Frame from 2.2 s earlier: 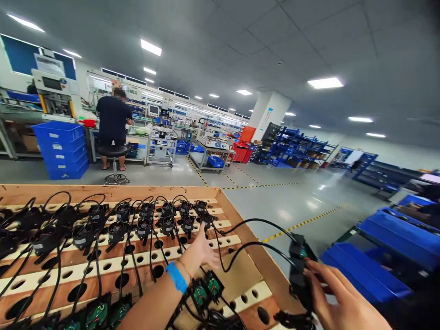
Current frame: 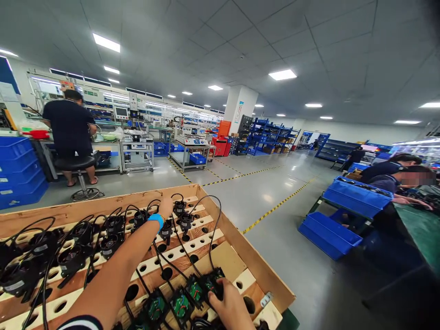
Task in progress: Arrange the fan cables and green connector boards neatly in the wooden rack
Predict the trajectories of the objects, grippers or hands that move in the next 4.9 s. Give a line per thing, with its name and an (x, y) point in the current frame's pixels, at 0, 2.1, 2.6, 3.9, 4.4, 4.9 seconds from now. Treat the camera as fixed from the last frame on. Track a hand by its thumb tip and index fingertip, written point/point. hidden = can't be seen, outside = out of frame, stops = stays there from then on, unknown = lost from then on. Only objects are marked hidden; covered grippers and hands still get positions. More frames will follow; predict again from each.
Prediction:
green connector board with cabled black fan: (217, 282) hidden (227, 275) stops
green connector board with cabled black fan: (208, 287) (211, 275) (211, 275) hidden hidden hidden
left hand: (175, 203)/(172, 203) (175, 200)/(176, 201) (196, 233)/(201, 224) (210, 300)/(219, 287) (209, 301)/(217, 276) (226, 283)/(235, 272)

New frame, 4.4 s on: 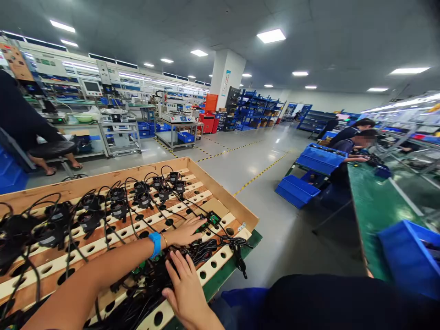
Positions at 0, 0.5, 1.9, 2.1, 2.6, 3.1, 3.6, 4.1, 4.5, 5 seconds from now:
left hand: (203, 236)/(208, 221) (214, 225)/(222, 218) (213, 228)/(218, 215) (211, 229)/(202, 209) (216, 225)/(207, 214) (214, 224)/(208, 215) (214, 221)/(208, 215) (213, 222)/(206, 213) (204, 225)/(194, 219) (205, 227)/(198, 219)
right hand: (170, 287)/(171, 260) (243, 241)/(235, 236) (202, 249)/(197, 244) (225, 229)/(222, 223) (218, 219)/(218, 222) (211, 223)/(219, 222) (207, 218)/(214, 219) (210, 217)/(215, 220) (201, 217)/(206, 212) (199, 222)/(207, 212)

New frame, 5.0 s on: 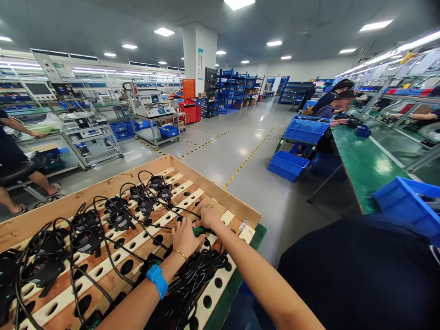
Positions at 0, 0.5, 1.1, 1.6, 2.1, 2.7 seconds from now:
green connector board with cabled black fan: (198, 230) (190, 241) (198, 231) stops
left hand: (201, 234)/(192, 226) (196, 243)/(185, 234) (193, 251)/(185, 240) (195, 257)/(187, 247) (193, 260)/(183, 238) (161, 286)/(150, 264)
right hand: (195, 228)/(202, 214) (191, 234)/(199, 218) (214, 234)/(212, 236) unknown

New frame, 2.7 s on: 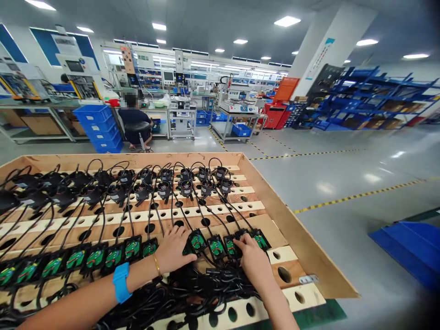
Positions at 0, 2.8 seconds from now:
wooden rack with perforated slats: (151, 234) (139, 236)
green connector board with cabled black fan: (244, 240) (240, 251)
left hand: (196, 256)/(192, 232) outside
right hand: (248, 252)/(235, 243) (333, 286)/(334, 294)

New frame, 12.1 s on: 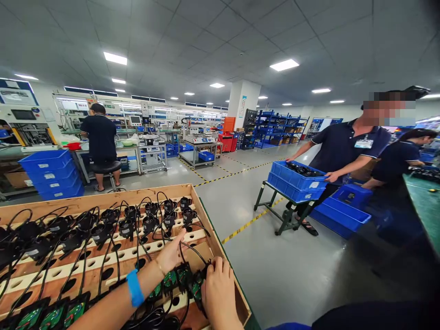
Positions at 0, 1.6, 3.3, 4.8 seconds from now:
green connector board with cabled black fan: (208, 273) (222, 270) (196, 251) (200, 247)
green connector board with cabled black fan: (197, 290) (198, 285) (199, 274) (197, 269)
left hand: (189, 231)/(189, 242) (208, 279)/(208, 277) (178, 195)/(176, 196) (203, 219)/(201, 227)
right hand: (212, 277)/(208, 269) (222, 261)/(219, 268) (192, 271)/(194, 266) (215, 260)/(210, 243)

